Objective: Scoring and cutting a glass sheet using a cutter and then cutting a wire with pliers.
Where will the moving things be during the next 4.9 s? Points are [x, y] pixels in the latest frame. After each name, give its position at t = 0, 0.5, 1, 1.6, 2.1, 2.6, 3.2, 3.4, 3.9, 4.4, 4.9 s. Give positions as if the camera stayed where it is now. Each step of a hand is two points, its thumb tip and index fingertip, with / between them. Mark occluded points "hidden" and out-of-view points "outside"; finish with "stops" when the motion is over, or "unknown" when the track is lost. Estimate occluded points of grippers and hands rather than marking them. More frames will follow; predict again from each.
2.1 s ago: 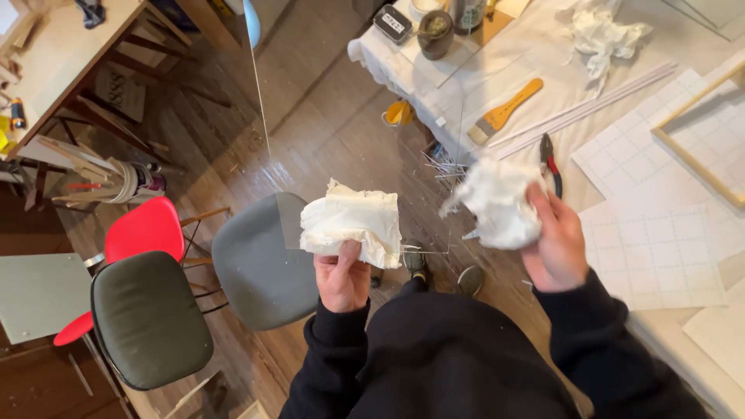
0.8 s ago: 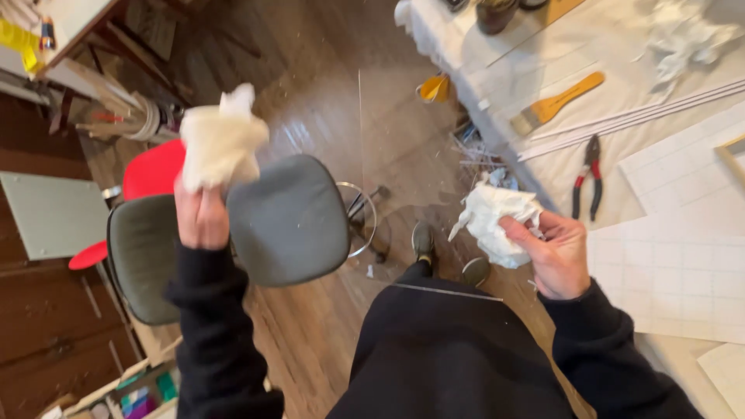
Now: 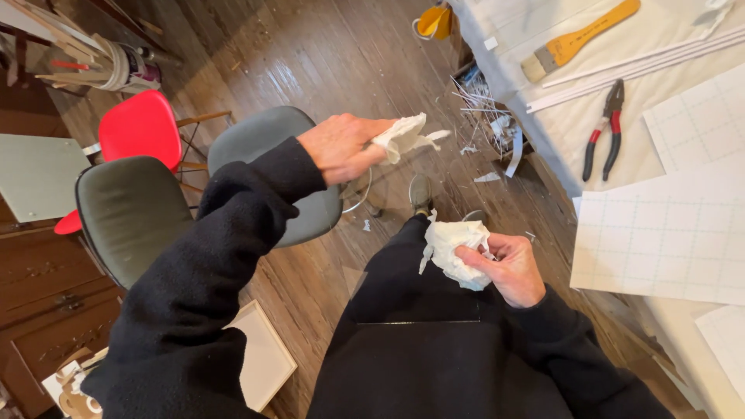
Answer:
clear glass sheet: [419, 233] [407, 229] [394, 238] [395, 234] [406, 240] [395, 239] [401, 238] [399, 238] [410, 235] [405, 231] [395, 235]
folded white paper towel: [404, 137] [395, 139] [398, 145] [403, 147] [413, 151] stops
crumpled white paper towel: [458, 251] [451, 245] [462, 233] [445, 244] [451, 191] [452, 215] [453, 199] [446, 204] [455, 158] [453, 183] [507, 175]
left hand: [381, 146]/[406, 123] [380, 126]/[385, 125] [382, 137]/[377, 140] [390, 141]/[386, 140] [399, 146]/[397, 143] [399, 148]/[398, 144] [397, 152]/[401, 141] [394, 152]/[402, 137] [395, 152]/[400, 138] [394, 151]/[400, 138] [390, 154]/[391, 144]
right hand: [463, 256]/[457, 245] [479, 252]/[460, 235] [480, 246]/[472, 229] [453, 236]/[452, 220] [457, 203]/[455, 186] [458, 198]/[456, 182] [457, 184]/[456, 165] [458, 186]/[459, 166] [458, 165]/[456, 149] [459, 167]/[456, 150] [535, 173]/[530, 158]

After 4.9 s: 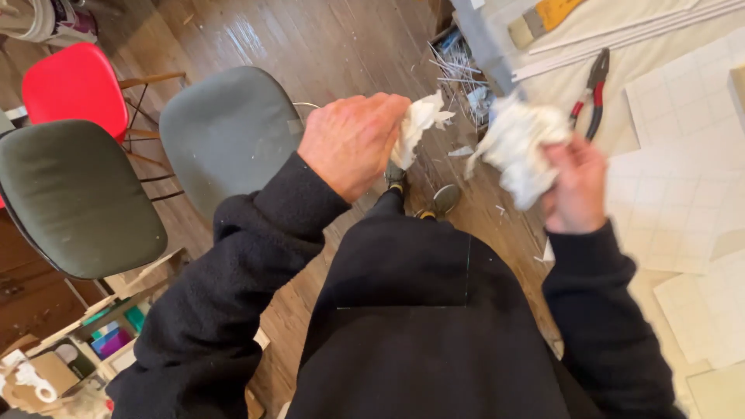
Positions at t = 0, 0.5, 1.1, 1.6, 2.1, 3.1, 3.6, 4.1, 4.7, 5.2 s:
clear glass sheet: [405, 221] [399, 222] [397, 216] [407, 227] [409, 231] [420, 236] [431, 234] [422, 242] [415, 232] [429, 232]
folded white paper towel: [419, 126] [418, 129] [412, 124] [413, 125] [423, 126] [416, 131] [409, 133] [399, 146] [389, 141] [393, 134]
crumpled white paper towel: [521, 149] [459, 161] [452, 165] [515, 159] [463, 178] [455, 184] [480, 294] [483, 294] [480, 283] [564, 268]
left hand: [398, 128]/[399, 118] [395, 132]/[397, 121] [392, 129]/[396, 112] [391, 124]/[393, 115] [401, 125]/[398, 119] [402, 125]/[396, 123] [396, 124]/[392, 122] [385, 130]/[381, 129] [372, 126]/[369, 124] [379, 126]/[376, 124]
right hand: [553, 146]/[547, 129] [470, 153]/[467, 135] [467, 156]/[463, 136] [542, 151]/[533, 139] [479, 170]/[471, 152] [471, 176]/[462, 166] [489, 295]/[482, 286] [491, 281]/[483, 270] [489, 277]/[480, 267] [580, 273]/[571, 258]

